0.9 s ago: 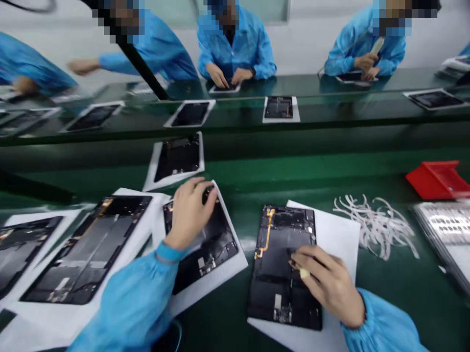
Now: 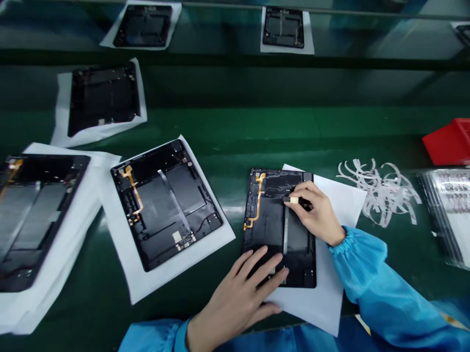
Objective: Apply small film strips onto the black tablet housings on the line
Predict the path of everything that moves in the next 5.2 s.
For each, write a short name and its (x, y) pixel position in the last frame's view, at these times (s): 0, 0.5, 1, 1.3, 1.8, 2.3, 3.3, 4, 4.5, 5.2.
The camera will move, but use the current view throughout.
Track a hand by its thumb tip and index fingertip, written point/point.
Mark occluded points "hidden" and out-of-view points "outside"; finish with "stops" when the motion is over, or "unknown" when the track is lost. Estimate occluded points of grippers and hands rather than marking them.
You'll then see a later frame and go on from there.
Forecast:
black tablet housing: (279, 228) (279, 228) (279, 228) (279, 228) (279, 228) (279, 228) (281, 229) (273, 247) (243, 150) (115, 100)
black tablet housing: (167, 203) (167, 203) (167, 203) (167, 203) (167, 203) (167, 203) (167, 203) (167, 203) (167, 203) (161, 214)
white protective sheet: (312, 249) (312, 249) (312, 249) (312, 249) (312, 249) (312, 249) (312, 249) (275, 257) (249, 159) (123, 106)
white protective sheet: (164, 217) (164, 217) (164, 217) (164, 217) (164, 217) (164, 217) (164, 217) (164, 217) (164, 217) (163, 228)
black tweezers with cream tape: (297, 200) (295, 199) (295, 200) (295, 200) (294, 200) (294, 199) (321, 215) (328, 218) (326, 211) (287, 227)
left hand: (278, 307)/(287, 271) (279, 303)/(288, 272) (282, 305)/(287, 270) (285, 304)/(288, 265) (285, 303)/(286, 267) (292, 330)/(279, 263) (265, 221)/(262, 204) (247, 241)/(247, 218) (219, 125)/(210, 119) (124, 209)/(118, 194)
right hand: (288, 200)/(287, 201) (288, 200)/(287, 201) (289, 199)/(287, 200) (290, 199)/(288, 200) (289, 199)/(287, 201) (293, 198)/(292, 191) (313, 216)/(318, 220) (309, 225)/(320, 228) (319, 208)/(319, 216) (280, 226)/(275, 211)

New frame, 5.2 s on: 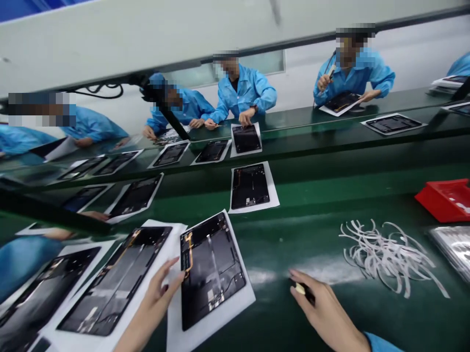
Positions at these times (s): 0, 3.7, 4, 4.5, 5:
black tablet housing: (210, 268) (285, 303) stops
white protective sheet: (208, 281) (279, 320) stops
black tweezers with cream tape: (301, 289) (404, 269) (337, 323) (296, 284) (298, 275)
right hand: (294, 288)/(289, 271) (407, 271)/(391, 248) (326, 299)/(320, 282) (282, 286)/(281, 285) (282, 278)/(283, 278)

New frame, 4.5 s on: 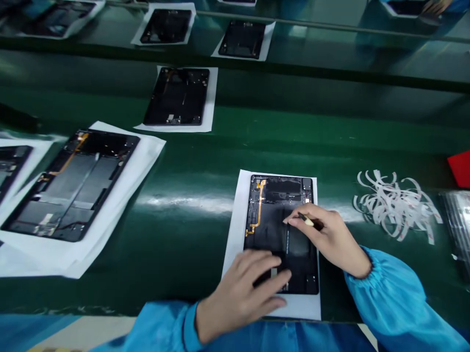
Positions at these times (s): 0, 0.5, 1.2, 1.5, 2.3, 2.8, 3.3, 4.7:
black tweezers with cream tape: (308, 222) (313, 215) (297, 205) (296, 205) (295, 205) (306, 209) (297, 206) (308, 205)
left hand: (283, 288)/(286, 266) (284, 306)/(289, 276) (286, 307)/(290, 278) (285, 308)/(290, 278) (289, 304)/(291, 266) (290, 306)/(290, 264) (288, 303)/(290, 265) (278, 215)/(280, 203)
right hand: (292, 222)/(289, 220) (292, 214)/(293, 215) (291, 204)/(286, 205) (292, 204)/(286, 206) (290, 204)/(285, 206) (295, 206)/(293, 209) (294, 204)/(285, 205) (306, 201)/(302, 197)

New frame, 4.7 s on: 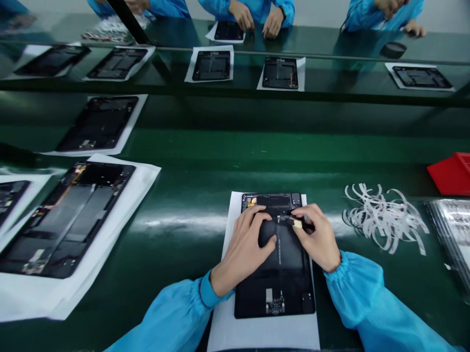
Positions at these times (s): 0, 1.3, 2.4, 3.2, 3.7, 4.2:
black tweezers with cream tape: (297, 223) (334, 225) (329, 219) (333, 223) (330, 225) (319, 246)
left hand: (270, 235)/(272, 222) (293, 218)/(294, 215) (289, 218)/(290, 220) (288, 217)/(289, 220) (287, 215)/(289, 213) (216, 280)/(226, 258)
right hand: (296, 220)/(292, 216) (310, 223)/(307, 220) (305, 216)/(304, 216) (309, 218)/(308, 220) (308, 221)/(307, 221) (294, 239)/(293, 242)

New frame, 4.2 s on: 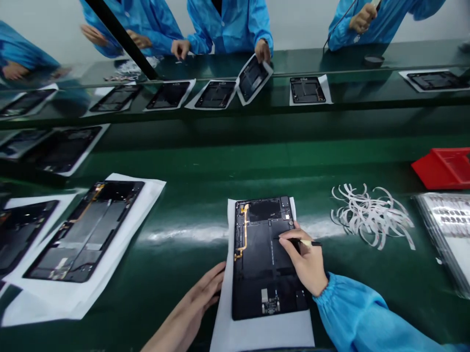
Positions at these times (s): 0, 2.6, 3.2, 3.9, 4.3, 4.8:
black tablet housing: (267, 256) (176, 137) stops
black tablet housing: (87, 230) (110, 234) (248, 260) stops
white protective sheet: (262, 272) (173, 144) stops
stack of white sheets: (90, 245) (121, 250) (253, 268) stops
black tweezers with cream tape: (305, 243) (314, 230) (327, 222) (298, 223) (300, 224) (300, 220)
left hand: (210, 280)/(222, 263) (83, 239)/(96, 237) (222, 265)/(224, 237) (260, 218)/(263, 212) (262, 218)/(264, 219) (260, 222)/(262, 223)
right hand: (282, 238)/(281, 242) (287, 234)/(292, 226) (302, 222)/(307, 216) (278, 221)/(275, 224) (279, 221)/(276, 224) (279, 218)/(277, 219)

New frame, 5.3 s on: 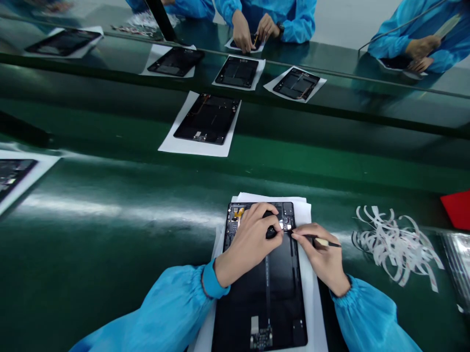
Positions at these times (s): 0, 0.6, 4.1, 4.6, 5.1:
black tweezers with cream tape: (321, 242) (329, 239) (468, 342) (300, 287) (285, 237)
right hand: (296, 235)/(295, 237) (303, 234)/(303, 235) (413, 293)/(411, 267) (273, 275)/(270, 259) (272, 236)/(269, 237)

